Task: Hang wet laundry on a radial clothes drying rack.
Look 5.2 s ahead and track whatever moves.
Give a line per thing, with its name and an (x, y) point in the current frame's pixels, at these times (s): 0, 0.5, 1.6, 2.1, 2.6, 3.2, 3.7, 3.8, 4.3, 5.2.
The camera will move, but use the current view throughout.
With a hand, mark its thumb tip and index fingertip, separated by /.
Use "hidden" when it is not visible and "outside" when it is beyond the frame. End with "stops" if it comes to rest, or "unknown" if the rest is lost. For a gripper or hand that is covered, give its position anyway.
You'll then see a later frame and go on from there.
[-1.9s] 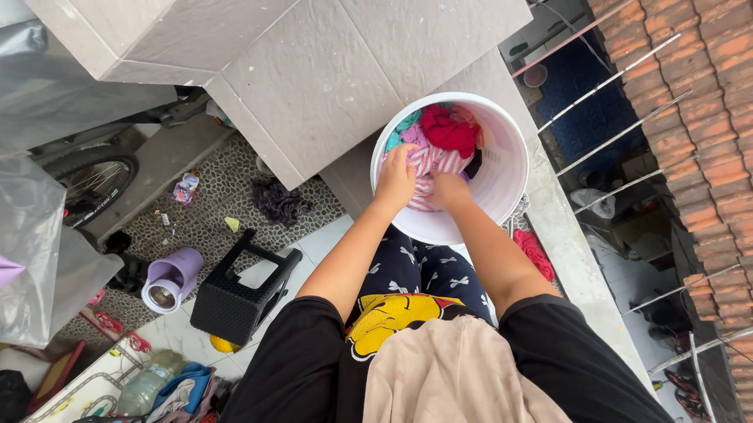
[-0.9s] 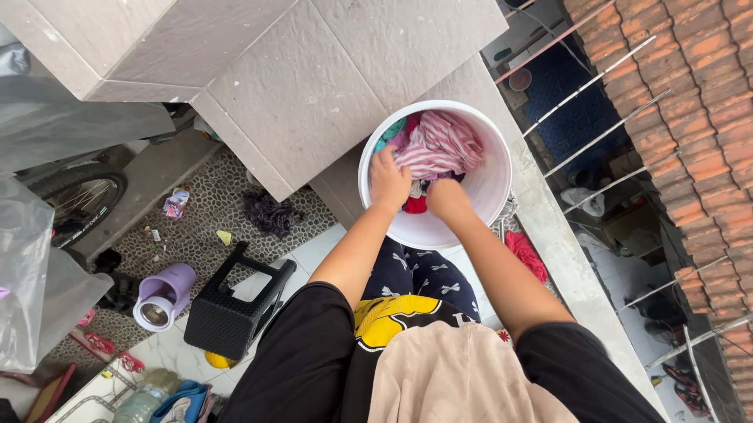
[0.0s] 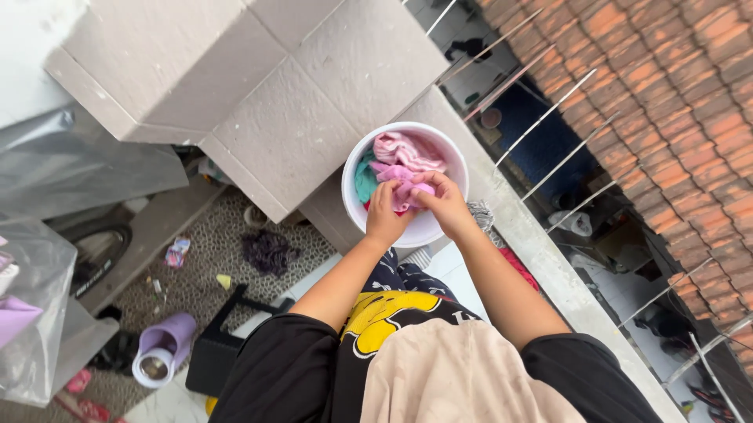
pink patterned underwear: (404, 187) (431, 178) (578, 178) (566, 242) (653, 268) (626, 241) (613, 300) (614, 311) (651, 347) outside
left hand: (416, 208)/(400, 184) (437, 206)/(433, 183) (599, 175)/(602, 177) (581, 221)/(608, 213) (547, 143)/(576, 123) (679, 235)/(682, 225) (560, 352)/(565, 332) (567, 354)/(577, 337) outside outside
right hand: (418, 195)/(416, 181) (443, 192)/(444, 170) (562, 200)/(570, 196) (563, 194)/(557, 182) outside (617, 288)/(615, 279) (582, 273)/(611, 260) (566, 282)/(600, 276) (594, 390)/(617, 359) outside

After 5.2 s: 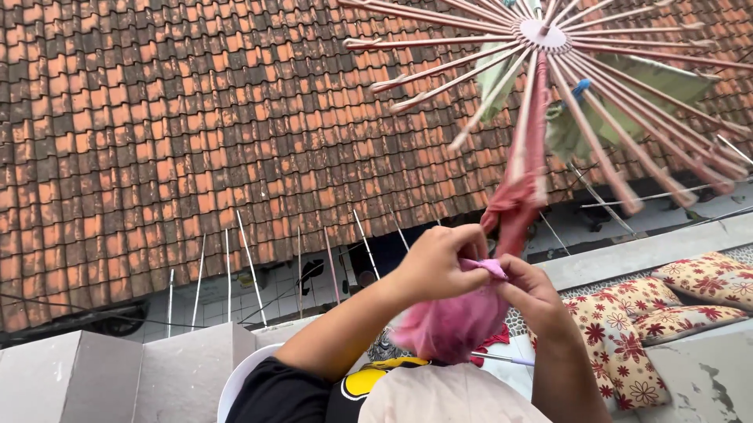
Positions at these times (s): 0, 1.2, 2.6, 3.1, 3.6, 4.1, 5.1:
pink patterned underwear: (455, 317) (459, 314) (498, 318) (481, 271) (482, 237) (456, 186) (459, 196)
pink radial drying rack: (542, 35) (514, 36) (516, 59) (526, 68) (511, 61) (474, 60) (479, 80)
left hand: (490, 274)/(479, 254) (472, 170)/(496, 139) (417, 183)/(411, 172) (432, 212)/(428, 199) (424, 224)/(423, 212) (408, 227)/(407, 217) (401, 235)/(397, 227)
right hand: (498, 284)/(486, 272) (488, 278)/(476, 276) (516, 289)/(515, 275) (521, 206)/(516, 216) (524, 155)/(508, 143) (471, 109)/(460, 111) (482, 259)/(494, 255)

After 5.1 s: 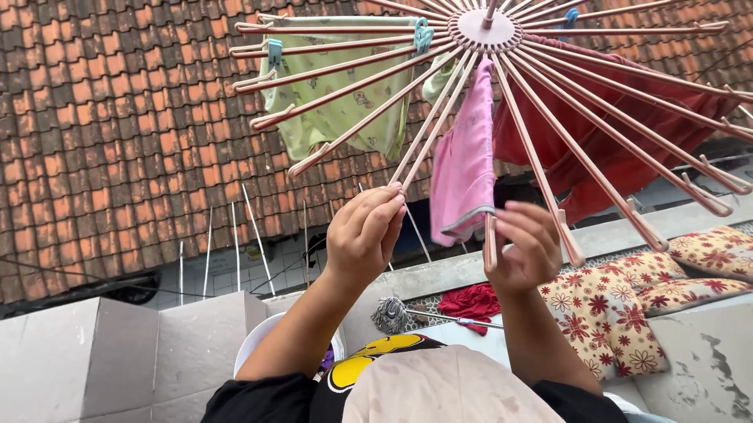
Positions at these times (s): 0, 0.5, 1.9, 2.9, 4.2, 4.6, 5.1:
pink patterned underwear: (465, 162) (468, 166) (505, 142) stops
pink and white striped garment: (258, 350) (258, 350) (258, 350) (262, 333) (248, 307) (267, 299) (278, 274)
pink radial drying rack: (486, 29) (456, 49) hidden hidden (94, 227) stops
left hand: (404, 205)/(399, 197) (401, 210)/(396, 202) (254, 314)/(241, 308) (279, 351)/(273, 349) (240, 322)/(213, 308) (227, 283)/(239, 272) (283, 272)/(283, 266)
right hand: (489, 228)/(502, 223) (483, 232)/(494, 232) (296, 313)/(281, 311) (299, 325)/(293, 309) (266, 269)/(260, 264) (284, 238)/(282, 232) (298, 267)/(295, 260)

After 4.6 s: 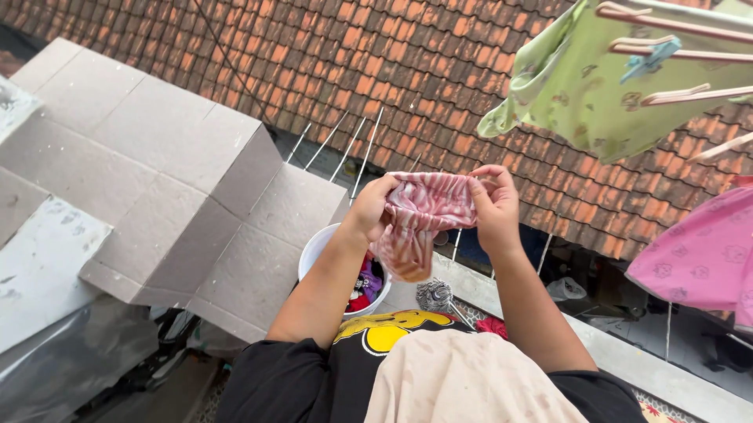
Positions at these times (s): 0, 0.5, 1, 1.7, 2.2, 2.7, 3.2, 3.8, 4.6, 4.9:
pink and white striped garment: (424, 214) (440, 203) (435, 210) (429, 223) (436, 208) (444, 211) (438, 223) (433, 226) (441, 236) (437, 236)
left hand: (400, 179)/(414, 178) (451, 205)/(450, 201) (413, 187)/(419, 193) (433, 194)/(439, 194) (417, 195)/(423, 182) (432, 200)/(438, 192) (430, 225)/(436, 207) (431, 231)/(436, 206) (429, 235)/(431, 186) (424, 210)/(431, 191)
right hand: (473, 180)/(475, 174) (447, 210)/(448, 203) (443, 208)/(447, 209) (444, 214)/(463, 196) (466, 204)/(460, 186) (479, 195)/(470, 186) (463, 206)/(457, 197) (457, 217)/(454, 207) (469, 222)/(463, 210) (448, 240)/(452, 220)

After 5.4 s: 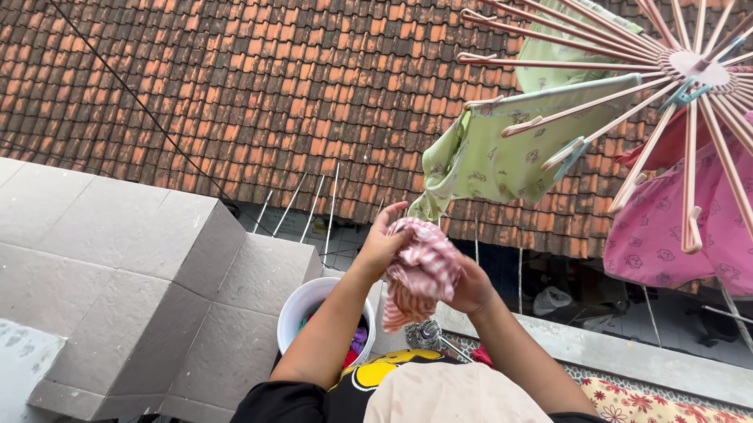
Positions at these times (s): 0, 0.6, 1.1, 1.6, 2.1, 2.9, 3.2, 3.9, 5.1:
pink and white striped garment: (420, 268) (449, 251) (453, 251) (417, 233) (413, 237) (438, 247) (443, 247) (436, 267) (456, 275)
left hand: (414, 235)/(407, 203) (423, 242)/(421, 256) (417, 232)/(440, 235) (404, 206)/(405, 199) (401, 206)/(398, 194) (407, 206)/(421, 206) (445, 253)/(450, 220) (434, 250)/(428, 220) (444, 263)/(450, 232)
right hand: (448, 256)/(419, 242) (473, 238)/(449, 215) (499, 257)/(456, 224) (437, 262)/(459, 212) (477, 269)/(478, 206) (474, 233)/(461, 222) (452, 254)/(448, 228) (462, 248)/(463, 242) (485, 255)/(475, 246)

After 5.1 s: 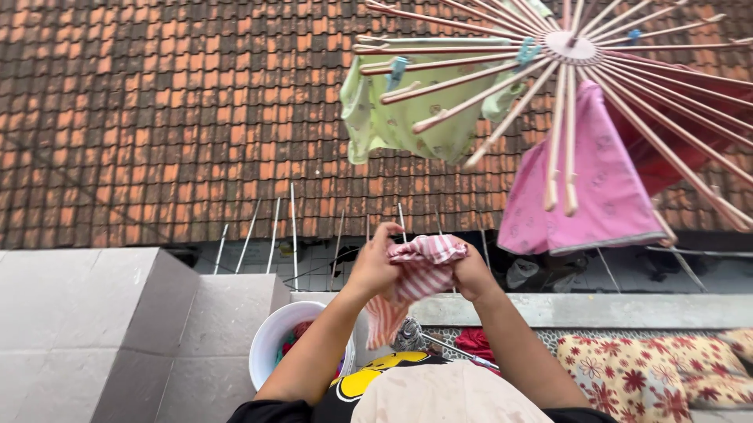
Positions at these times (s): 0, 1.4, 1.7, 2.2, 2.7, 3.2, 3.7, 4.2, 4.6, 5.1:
pink and white striped garment: (418, 273) (451, 288) (450, 290) (460, 289) (458, 287) (480, 299) (482, 290) (542, 330) (538, 352) (534, 339)
pink radial drying rack: (571, 47) (571, 47) (571, 47) (571, 47) (571, 47) (571, 47) (571, 47) (571, 47) (571, 47) (596, 52)
left hand: (404, 264)/(403, 232) (444, 268)/(441, 247) (447, 263)/(452, 253) (440, 270)/(455, 237) (439, 262)/(458, 241) (465, 244)/(476, 245) (403, 205)/(411, 206) (436, 228)/(412, 198) (556, 263)/(578, 230) (444, 169)/(456, 156)
right hand: (441, 247)/(431, 240) (482, 275)/(475, 264) (470, 297)/(474, 270) (489, 282)/(472, 264) (493, 286)/(482, 269) (525, 313)/(486, 272) (536, 307)/(527, 284) (647, 366)/(604, 313) (555, 365)/(554, 337) (560, 367)/(561, 326)

